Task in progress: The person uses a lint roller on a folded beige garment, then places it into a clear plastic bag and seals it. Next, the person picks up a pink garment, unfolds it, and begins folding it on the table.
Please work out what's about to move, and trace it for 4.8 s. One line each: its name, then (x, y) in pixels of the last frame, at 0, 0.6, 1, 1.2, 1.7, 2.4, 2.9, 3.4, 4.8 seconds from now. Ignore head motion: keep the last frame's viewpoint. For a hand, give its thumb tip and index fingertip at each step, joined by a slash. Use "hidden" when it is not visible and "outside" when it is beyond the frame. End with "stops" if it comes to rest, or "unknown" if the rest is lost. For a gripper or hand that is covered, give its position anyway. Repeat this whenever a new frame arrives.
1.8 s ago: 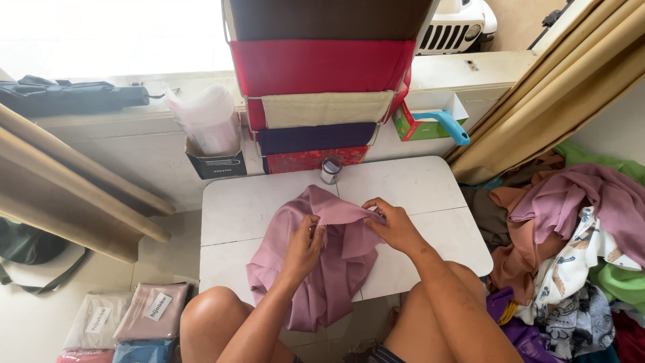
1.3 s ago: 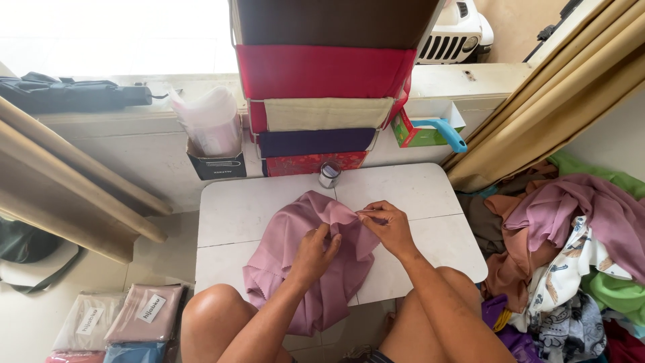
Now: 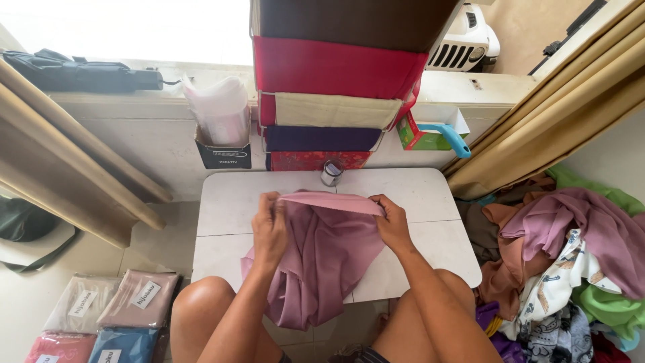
pink fabric garment: (315, 252) (306, 240) (297, 240) (315, 246) (335, 252) (340, 237) (327, 240) (329, 245) (326, 246)
left hand: (278, 201)/(283, 200) (197, 195)/(195, 186) (149, 198)/(157, 191) (270, 236)/(268, 242) (313, 269)/(311, 265) (288, 236)/(280, 246) (349, 267)/(334, 263) (339, 250)/(325, 252) (284, 228)/(282, 227)
right hand: (375, 215)/(366, 205) (441, 208)/(437, 196) (465, 213)/(455, 200) (416, 252)/(407, 235) (374, 234)/(371, 234) (393, 195)/(391, 192) (354, 260)/(340, 224) (357, 252)/(351, 233) (408, 199)/(408, 194)

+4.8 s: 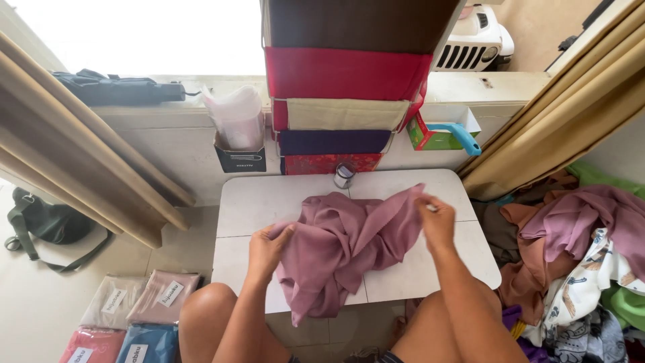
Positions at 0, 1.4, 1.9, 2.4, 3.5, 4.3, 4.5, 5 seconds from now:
pink fabric garment: (338, 245) (332, 240) (333, 240) (328, 241) (316, 239) (340, 239) (345, 263) (346, 260)
left hand: (296, 228)/(295, 227) (325, 271)/(329, 256) (322, 267)/(328, 256) (314, 282)/(315, 268) (184, 241)/(205, 228) (254, 191)/(262, 195) (323, 219)/(325, 220) (343, 227)/(321, 199)
right hand: (419, 198)/(418, 194) (333, 275)/(324, 258) (327, 300)/(316, 265) (338, 265)/(331, 251) (416, 174)/(428, 177) (498, 205)/(501, 194) (397, 234)/(403, 200) (348, 199)/(344, 195)

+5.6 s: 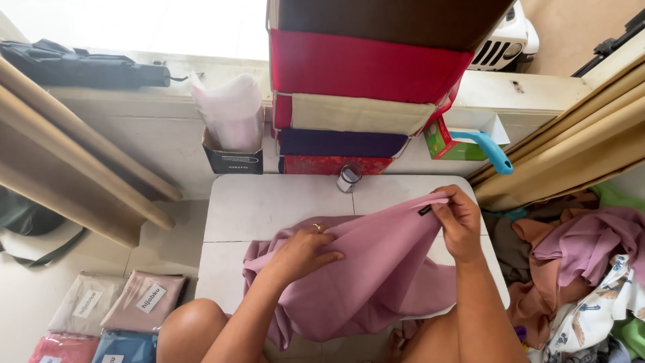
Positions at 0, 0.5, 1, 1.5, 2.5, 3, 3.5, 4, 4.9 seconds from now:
pink fabric garment: (358, 267) (385, 258) (415, 264) (421, 269) (379, 254) (372, 251) (356, 249) (329, 251) (332, 249)
left hand: (336, 257)/(333, 245) (317, 247)/(314, 253) (317, 274)/(301, 268) (297, 249)/(287, 247) (245, 257)/(229, 251) (137, 220)/(136, 220) (225, 243)/(211, 210) (401, 278)/(409, 245) (403, 263)/(408, 260)
right hand: (438, 199)/(434, 197) (539, 189)/(539, 191) (611, 218)/(604, 221) outside (620, 207)/(606, 192) (620, 211)/(604, 199) (531, 202)/(532, 199) (476, 254)/(470, 252) (522, 259)/(516, 249)

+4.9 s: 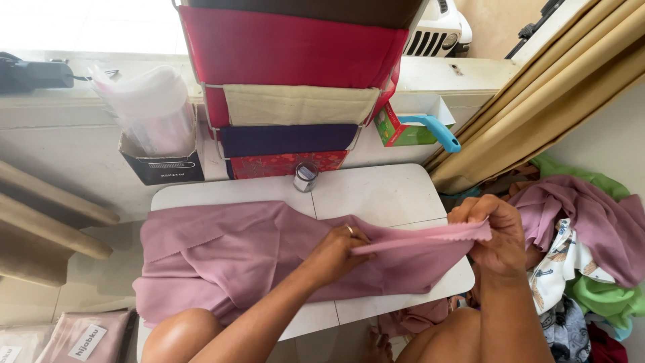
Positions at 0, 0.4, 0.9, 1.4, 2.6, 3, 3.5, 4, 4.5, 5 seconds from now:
pink fabric garment: (292, 254) (319, 252) (316, 265) (314, 256) (320, 253) (309, 269) (277, 267) (296, 267) (295, 266) (331, 258)
left hand: (370, 259)/(375, 255) (330, 227)/(330, 218) (323, 250)/(313, 256) (284, 220)/(294, 198) (63, 254)/(45, 236) (345, 272)/(311, 199) (338, 245)/(343, 238) (313, 235)/(317, 221) (332, 253)/(331, 250) (304, 240)/(322, 230)
right hand: (482, 236)/(475, 227) (490, 195)/(488, 189) (512, 186)/(513, 181) (522, 195)/(520, 187) unknown

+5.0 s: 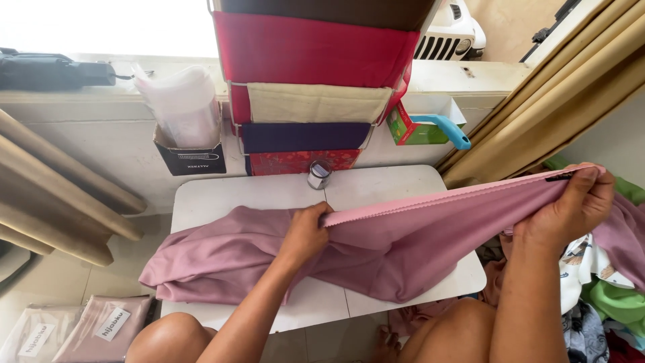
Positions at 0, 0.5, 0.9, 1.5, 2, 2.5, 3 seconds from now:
pink fabric garment: (343, 247) (354, 224) (349, 240) (318, 248) (308, 253) (302, 247) (304, 239)
left hand: (317, 230)/(334, 221) (236, 185)/(247, 170) (256, 223)/(259, 214) (290, 231)/(293, 222) (297, 241)/(297, 227) (275, 232)/(277, 217) (261, 207)/(275, 193)
right hand: (592, 171)/(585, 175) (598, 171)/(588, 176) (566, 158)/(558, 164) (434, 194)/(439, 174) (324, 236)/(319, 234) (350, 214)/(341, 211) (391, 201)/(379, 199)

